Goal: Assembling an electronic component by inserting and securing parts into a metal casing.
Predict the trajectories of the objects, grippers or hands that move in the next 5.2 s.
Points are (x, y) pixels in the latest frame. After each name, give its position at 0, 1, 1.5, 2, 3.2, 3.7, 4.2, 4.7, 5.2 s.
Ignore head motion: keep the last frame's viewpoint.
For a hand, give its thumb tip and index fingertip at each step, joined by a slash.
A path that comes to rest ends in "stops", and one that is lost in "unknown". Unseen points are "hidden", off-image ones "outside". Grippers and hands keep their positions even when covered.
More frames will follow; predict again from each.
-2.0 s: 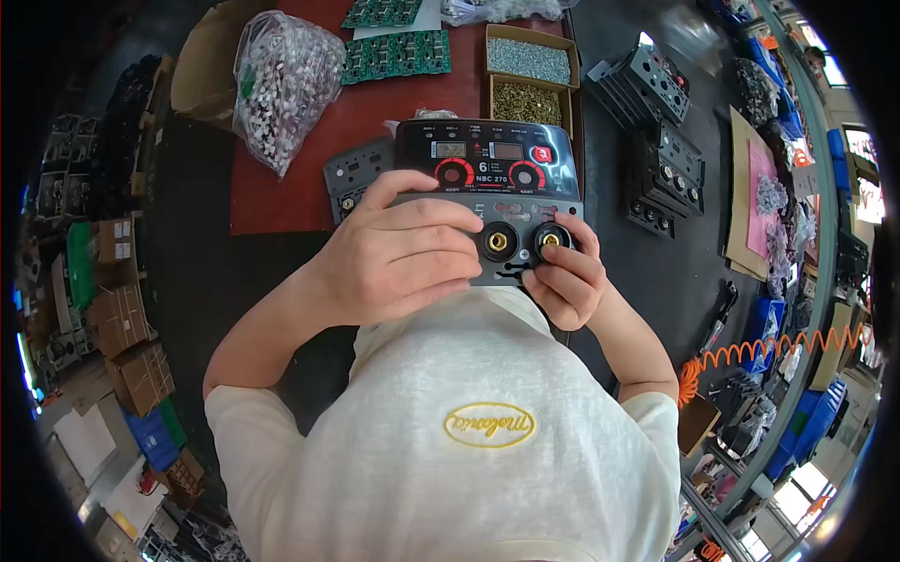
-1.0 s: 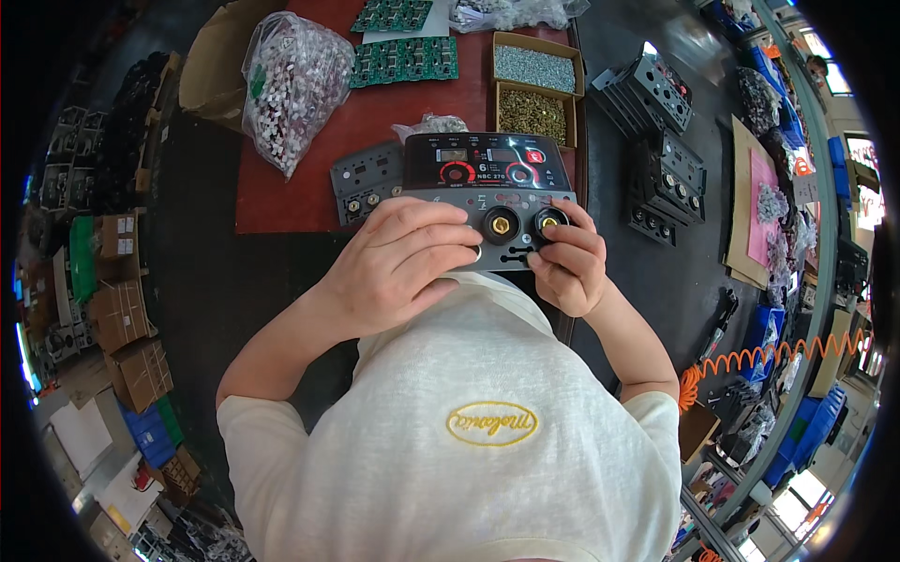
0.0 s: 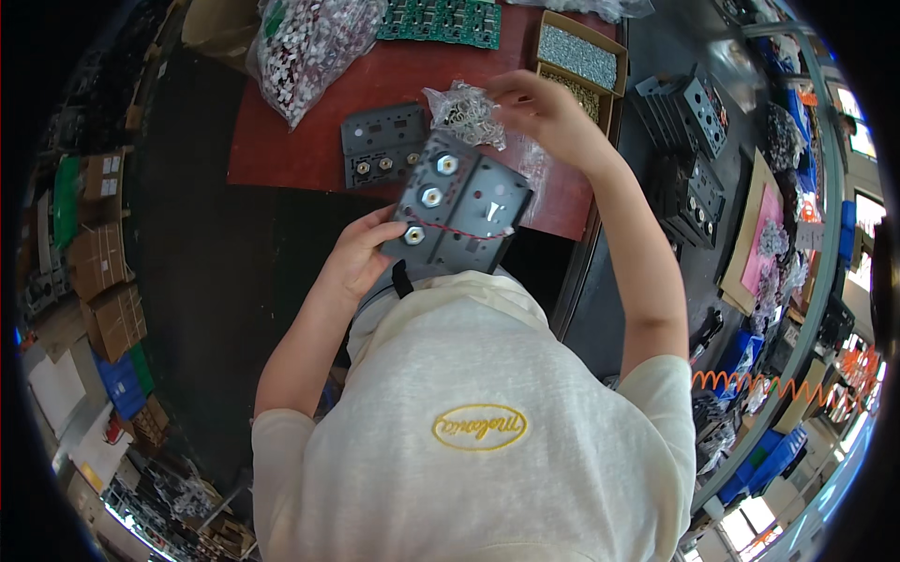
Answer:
dark grey control panel with red wire: (458, 208) (339, 182) (338, 177) (339, 174) (348, 167) (370, 157) (384, 162) (394, 174) (413, 176)
small silver nut: hidden hidden (429, 129) (383, 152) (389, 149) (358, 176) (344, 190) (346, 192) (358, 196)
left hand: (402, 226)/(411, 207) (296, 226)/(304, 210) (293, 216)/(303, 202) (297, 214)/(304, 199) (316, 200)/(327, 186) (335, 193)/(347, 178) (340, 200)/(353, 185) (344, 203)/(358, 188) (359, 207)/(374, 189)
right hand: (497, 114)/(489, 86) (478, 120)/(469, 114) (430, 121)/(428, 124) (389, 142)/(394, 149) (375, 159)/(384, 132) (351, 189)/(365, 150) (356, 202)/(342, 179) (368, 198)/(352, 180) (383, 202)/(363, 183)

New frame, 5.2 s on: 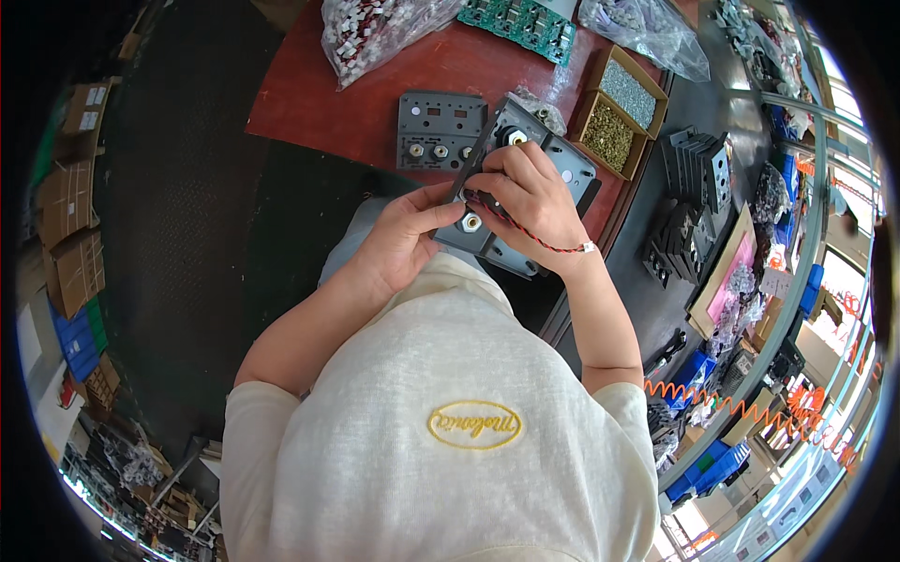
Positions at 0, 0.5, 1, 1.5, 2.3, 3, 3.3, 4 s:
dark grey control panel with red wire: (517, 190) (563, 212) (613, 257) (621, 279) (601, 279) (598, 307) (598, 311) (597, 320)
small silver nut: (465, 197) (520, 208) (585, 245) (601, 266) (580, 255) (581, 283) (582, 293) (583, 298)
left hand: (458, 206)/(465, 188) (505, 217)/(511, 202) (569, 249)/(570, 236) (587, 267)/(588, 256) (563, 256)/(565, 249) (568, 284)/(568, 277) unknown
right hand: (488, 209)/(481, 187) (531, 226)/(534, 201) (591, 261)/(601, 241) (598, 278)/(614, 265) (580, 271)/(603, 261) (572, 295)/(592, 288) (573, 304)/(592, 297) (576, 311)/(594, 306)

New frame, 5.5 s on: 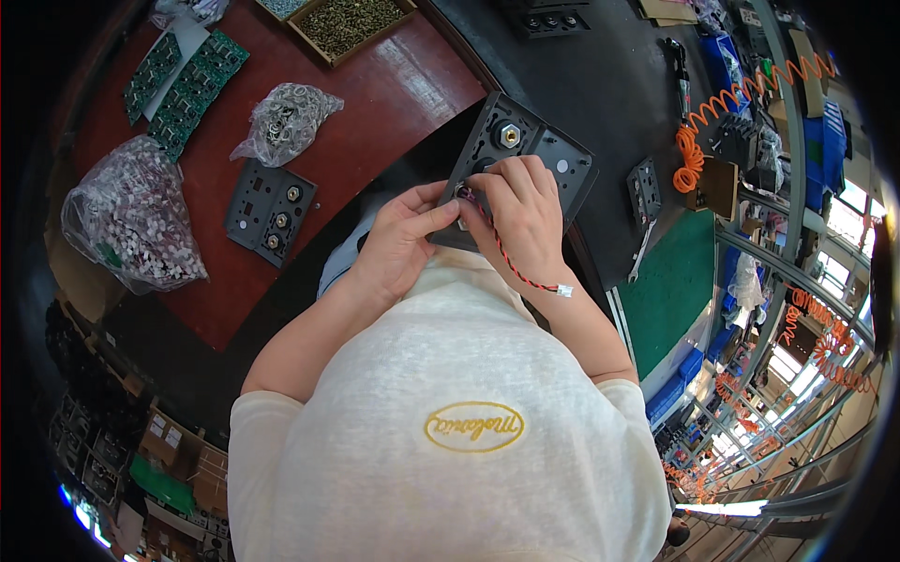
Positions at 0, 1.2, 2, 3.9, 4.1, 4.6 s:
small silver nut: (463, 191) (458, 184) (450, 177) (450, 181) (449, 178) (445, 175)
left hand: (453, 202)/(457, 186) (448, 195)/(451, 178) (437, 189)/(441, 173) stops
right hand: (473, 205)/(477, 183) (471, 200)/(473, 177) (460, 194)/(466, 172) (468, 196)/(459, 176) (468, 195)/(458, 173) (466, 191)/(455, 168)

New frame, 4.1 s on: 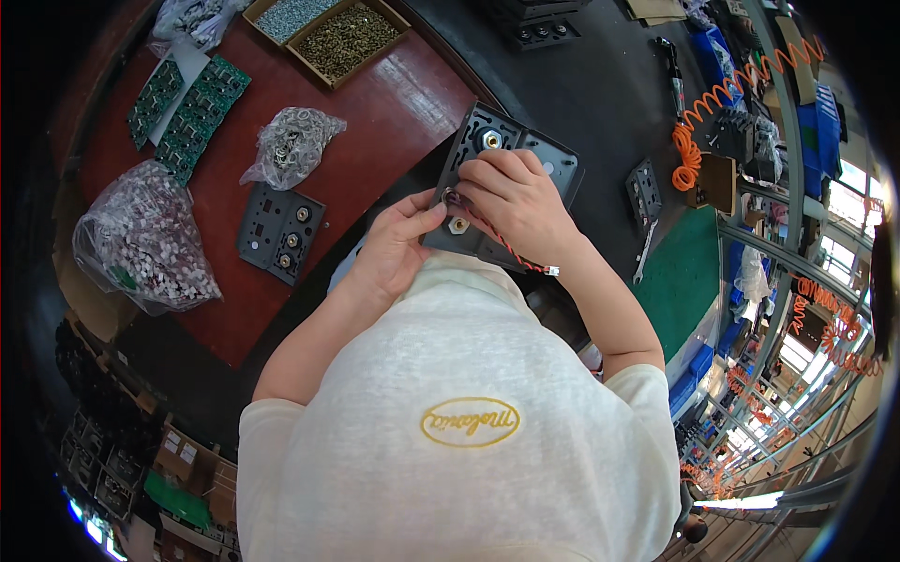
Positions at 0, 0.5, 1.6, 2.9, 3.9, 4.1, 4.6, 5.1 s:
dark grey control panel with red wire: (505, 188) (502, 184) (496, 191) (496, 186) (501, 168) (504, 165) (500, 169) (492, 172)
left hand: (440, 206)/(448, 192) (437, 203)/(444, 190) (431, 209)/(439, 195) (435, 210)/(440, 191) (442, 201)/(440, 178) (435, 195)/(439, 176) (433, 200)/(436, 178) (423, 196)/(426, 176)
right hand: (470, 212)/(459, 191) (468, 208)/(456, 187) (464, 213)/(452, 191) (468, 211)/(451, 186) (449, 204)/(460, 189) (457, 202)/(466, 186) (447, 206)/(457, 186) (444, 209)/(455, 192)

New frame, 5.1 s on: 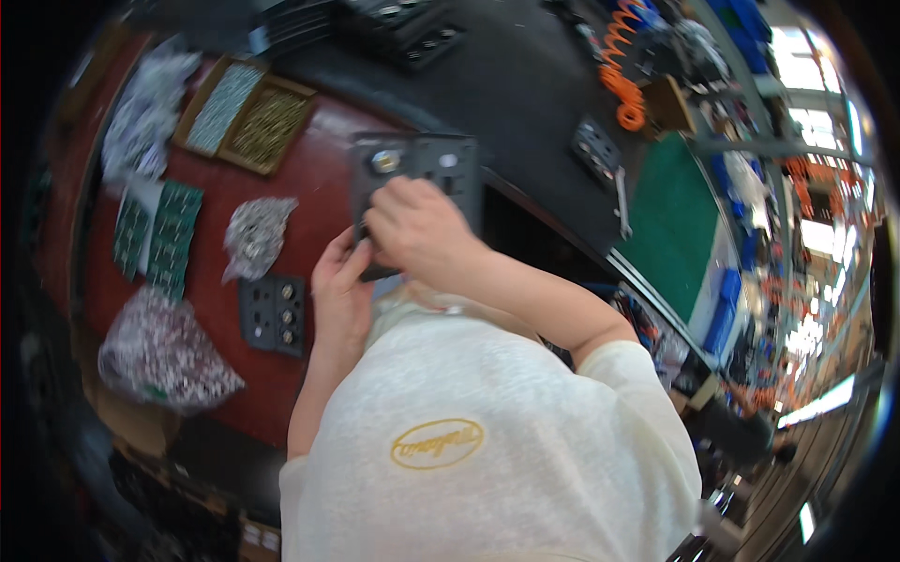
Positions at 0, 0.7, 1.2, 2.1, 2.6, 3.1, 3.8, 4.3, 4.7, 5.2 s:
dark grey control panel with red wire: (416, 197) (436, 195) (447, 214) (405, 218) (398, 218) (392, 220) (385, 215) (371, 219) (362, 218) (372, 226)
left hand: (363, 243)/(363, 223) (378, 229)/(378, 211) (422, 248)/(414, 220) (423, 286)/(406, 260) (412, 287)/(398, 265) (407, 289)/(393, 275) (409, 295)/(390, 280) (396, 290)/(380, 279) (402, 303)/(384, 286) (371, 281)/(356, 263)
right hand: (383, 247)/(384, 229) (401, 233)/(398, 219) (468, 218)/(443, 218) (457, 260)/(444, 240) (449, 263)/(438, 240) (444, 261)/(433, 240) (441, 261)/(430, 237) (431, 264)/(417, 241) (423, 258)/(411, 235) (380, 226)/(377, 224)

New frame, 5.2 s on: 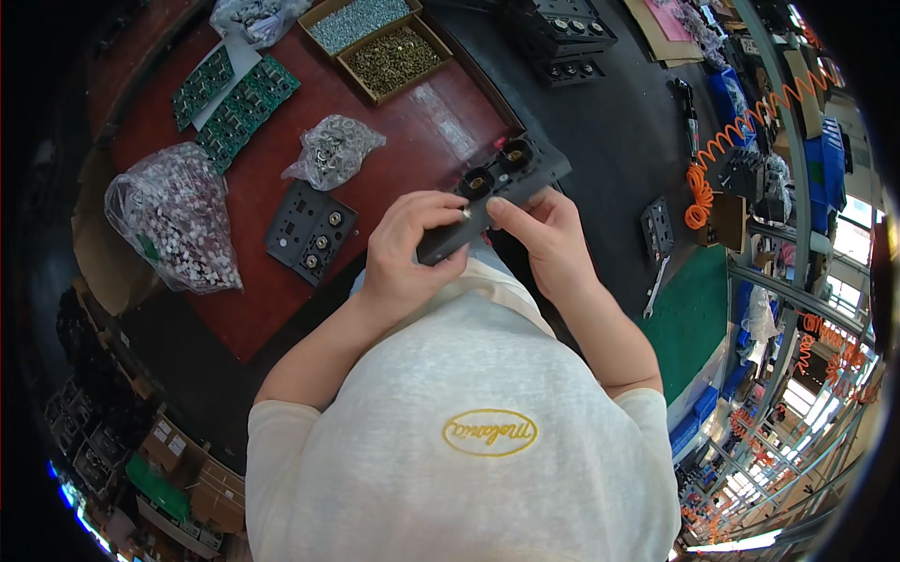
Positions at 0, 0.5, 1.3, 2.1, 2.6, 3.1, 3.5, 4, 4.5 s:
dark grey control panel with red wire: (492, 197) (495, 208) (497, 225) (581, 249) (633, 258) (655, 256) (665, 249) (670, 246) (675, 246)
silver open-end wrench: (657, 287) (657, 287) (657, 287) (657, 287) (657, 287) (661, 275) (628, 287) (692, 295) (668, 269)
left hand: (457, 244)/(463, 221) (431, 217)/(435, 203) (431, 217)/(443, 202) (553, 220)/(553, 216) (623, 229)/(620, 226) (646, 228)/(640, 224) (653, 225)/(647, 222) (657, 223)/(650, 218) (662, 225)/(656, 221)
right hand: (502, 201)/(496, 197) (471, 228)/(457, 202) (470, 231)/(469, 222) (588, 242)/(591, 239) (643, 246)/(647, 241) (673, 269)/(682, 268) (641, 279)/(650, 275) (700, 280)/(715, 260) (680, 261)/(688, 232)

